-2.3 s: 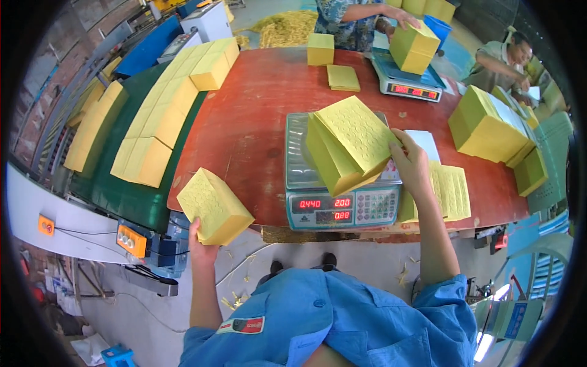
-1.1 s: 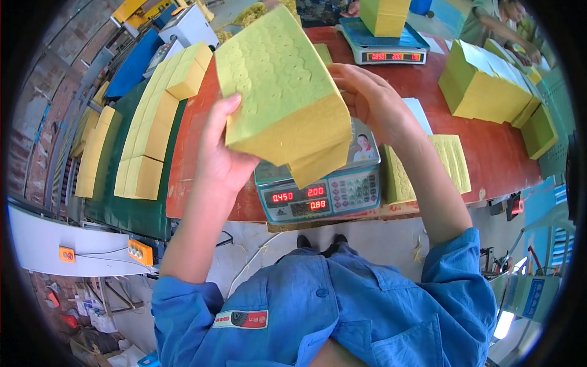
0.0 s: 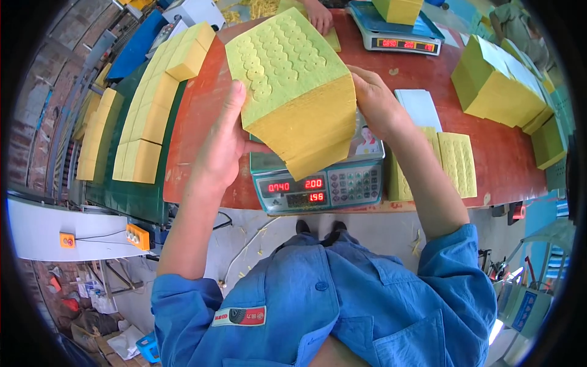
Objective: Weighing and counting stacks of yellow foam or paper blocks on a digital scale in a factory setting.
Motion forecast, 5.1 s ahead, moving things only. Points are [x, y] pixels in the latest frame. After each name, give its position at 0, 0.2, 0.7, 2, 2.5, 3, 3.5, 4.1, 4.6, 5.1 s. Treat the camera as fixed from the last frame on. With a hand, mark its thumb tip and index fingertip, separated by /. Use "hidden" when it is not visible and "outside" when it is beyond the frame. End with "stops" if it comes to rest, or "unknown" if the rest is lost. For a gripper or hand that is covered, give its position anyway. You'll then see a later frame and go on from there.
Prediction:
yellow paper stack: [292, 78] [294, 80] [270, 67] [281, 74] stops
yellow paper stack: [316, 154] [317, 156] [294, 130] [299, 123] stops
thin bunch of yellow paper sheets: [458, 164] [458, 164] [458, 164] [458, 164] [458, 164] [458, 164] [458, 164] [460, 163] [463, 207] [454, 196]
left hand: [232, 80]/[262, 82] [222, 117]/[241, 109] [259, 97]/[270, 88] [188, 194]/[197, 189] [224, 223]/[234, 218] [253, 215]/[267, 212] [442, 216]/[444, 212] [453, 190]/[454, 186] [457, 236]/[462, 227] [422, 220]/[418, 224]
right hand: [340, 72]/[322, 73] [353, 80]/[337, 74] [331, 86]/[323, 73] [357, 217]/[347, 209] [380, 248]/[373, 243] [370, 241]/[364, 236] [432, 236]/[428, 227] [473, 222]/[470, 216] [472, 221]/[464, 214] [465, 222]/[461, 217]

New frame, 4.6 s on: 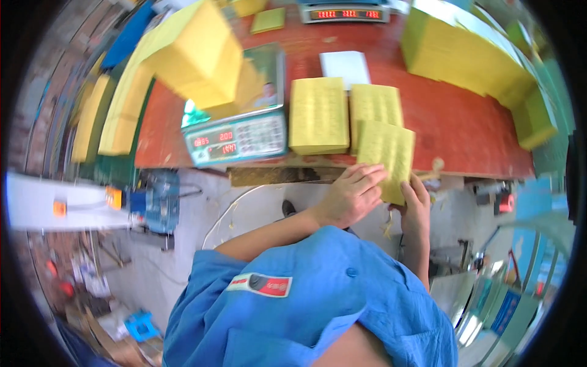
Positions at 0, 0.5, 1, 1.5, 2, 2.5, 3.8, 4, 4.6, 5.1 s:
yellow paper stack: [188, 46] [188, 46] [188, 46] [188, 46] [188, 46] [188, 46] [188, 46] [188, 46] [175, 69] [183, 77]
yellow paper stack: [213, 83] [213, 83] [213, 83] [213, 83] [213, 83] [213, 83] [213, 83] [213, 83] [199, 123] [228, 122]
thin bunch of yellow paper sheets: [385, 161] [346, 137] [157, 11] [174, 24] [174, 28] [168, 30] [168, 30] [168, 30] [171, 55] [163, 60]
left hand: [377, 194]/[380, 182] [307, 163]/[307, 169] [137, 30]/[140, 43] [161, 37]/[155, 51] [160, 40]/[156, 54] [141, 48]/[145, 63] [129, 69]/[151, 68] [149, 34]/[178, 40] [147, 55]/[173, 56] [145, 70]/[165, 67]
right hand: [407, 182]/[398, 174] [373, 172]/[369, 166] [176, 7]/outside [191, 18]/[198, 0] [195, 23]/[200, 11] [200, 19]/[202, 11] [240, 54]/[242, 47] [250, 34]/[250, 35] [244, 108]/[249, 98] [231, 125]/[225, 124]

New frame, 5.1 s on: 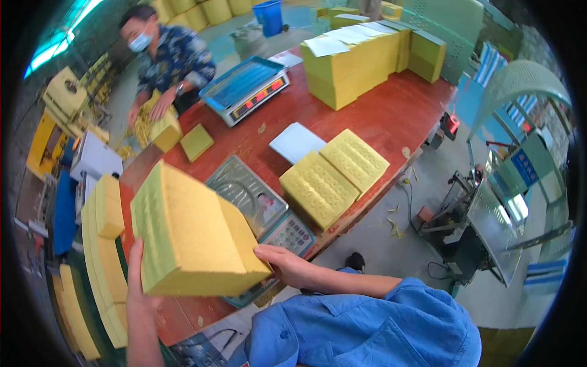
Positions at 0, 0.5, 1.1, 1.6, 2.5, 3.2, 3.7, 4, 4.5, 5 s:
yellow paper stack: [179, 234] [355, 123] [415, 77] [424, 73] [420, 50] [410, 63] stops
yellow paper stack: [240, 252] [383, 159] [418, 118] [420, 115] [419, 81] hidden hidden hidden hidden hidden
thin bunch of yellow paper sheets: [150, 225] [331, 124] [411, 73] [422, 71] [413, 42] hidden hidden hidden hidden hidden
left hand: [135, 244]/[150, 233] [324, 127]/[325, 128] [415, 69]/[399, 60] [424, 91]/[434, 71] [421, 67]/[428, 48] [323, 233]/[306, 207] [160, 323]/[148, 315] [127, 306]/[117, 300] [125, 323]/[119, 322] [122, 320]/[121, 319]
right hand: [257, 250]/[245, 255] [396, 143]/[378, 139] [433, 102]/[427, 103] [418, 120]/[421, 122] [419, 92]/[419, 91] [318, 200]/[310, 193] [167, 315]/[154, 307] [138, 291]/[129, 286] [133, 308]/[132, 303] [145, 317]/[143, 305]

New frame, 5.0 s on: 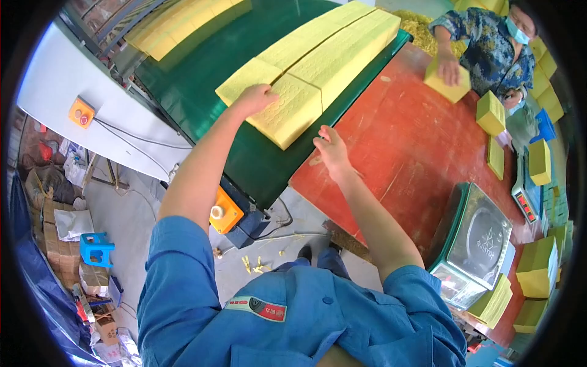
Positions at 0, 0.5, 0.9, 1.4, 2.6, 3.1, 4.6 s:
yellow paper stack: [286, 110] [286, 111] [305, 144] [354, 222] [494, 235] [491, 249] [491, 249]
yellow paper stack: [319, 75] [319, 75] [319, 75] [319, 75] [319, 75] [318, 81] [385, 220]
left hand: [278, 96]/[270, 89] [282, 101]/[275, 99] [304, 137]/[303, 133] [355, 218]/[362, 182] [461, 254]/[463, 234] [322, 67]/[304, 61] [337, 230]/[331, 223]
right hand: [314, 138]/[322, 127] [301, 138]/[304, 128] [313, 187]/[314, 173] [364, 251]/[350, 237] [502, 248]/[512, 227] [396, 195]/[393, 174] [395, 227]/[413, 210]

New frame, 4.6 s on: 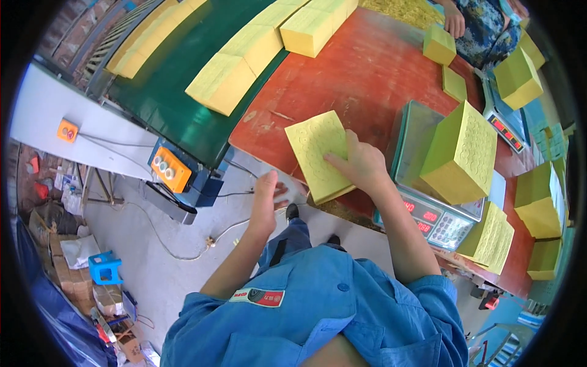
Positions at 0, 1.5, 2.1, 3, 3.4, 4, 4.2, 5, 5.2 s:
yellow paper stack: [323, 156] [497, 128] [489, 124] [495, 135] stops
left hand: [271, 169]/[274, 170] [505, 105]/[484, 105] [482, 87]/[464, 94] [438, 141]/[432, 124] [338, 219]/[344, 219] [350, 231]/[357, 235] [385, 229]/[389, 232] [486, 267]/[492, 264] [489, 265]/[492, 264]
right hand: [330, 158]/[351, 141] [509, 146]/[496, 138] [498, 148]/[487, 140] [492, 204]/[487, 187] [435, 271]/[433, 258] [424, 279]/[423, 267] [433, 269]/[431, 259] [472, 305]/[473, 301] [474, 303]/[475, 299]

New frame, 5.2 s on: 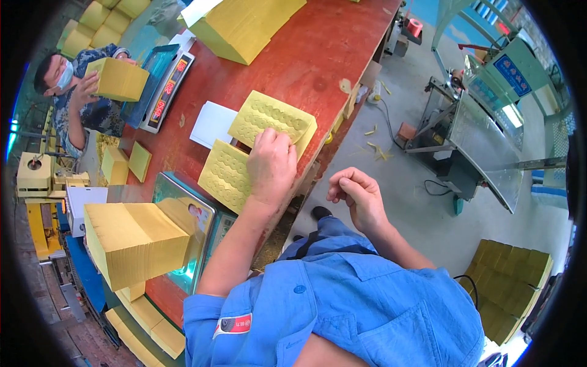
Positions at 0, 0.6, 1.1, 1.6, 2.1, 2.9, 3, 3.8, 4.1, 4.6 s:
yellow paper stack: [167, 239] [167, 239] [167, 239] [167, 239] [167, 239] [167, 239] [167, 239] [167, 239] [167, 239] [190, 260]
yellow paper stack: [117, 243] [117, 243] [117, 243] [117, 243] [117, 243] [117, 243] [117, 243] [117, 243] [144, 237] [132, 251]
thin bunch of yellow paper sheets: [271, 122] [287, 152] [89, 241] [97, 224] [102, 220] hidden hidden hidden hidden [122, 238]
left hand: [291, 148]/[286, 147] [289, 195]/[259, 172] [91, 277]/[101, 273] [94, 250]/[103, 257] [100, 245]/[111, 253] [156, 338]/[166, 334] [158, 340]/[168, 335] [113, 301]/[117, 286] [92, 253]/[101, 240] [117, 269]/[129, 250]
right hand: [343, 180]/[334, 182] [335, 160]/[321, 145] [107, 243]/[92, 220] [97, 221]/[88, 204] [102, 218]/[99, 206] [150, 251]/[146, 252] [155, 247]/[149, 248] [144, 207]/[141, 205] [122, 212]/[125, 211] [203, 235]/[202, 227]

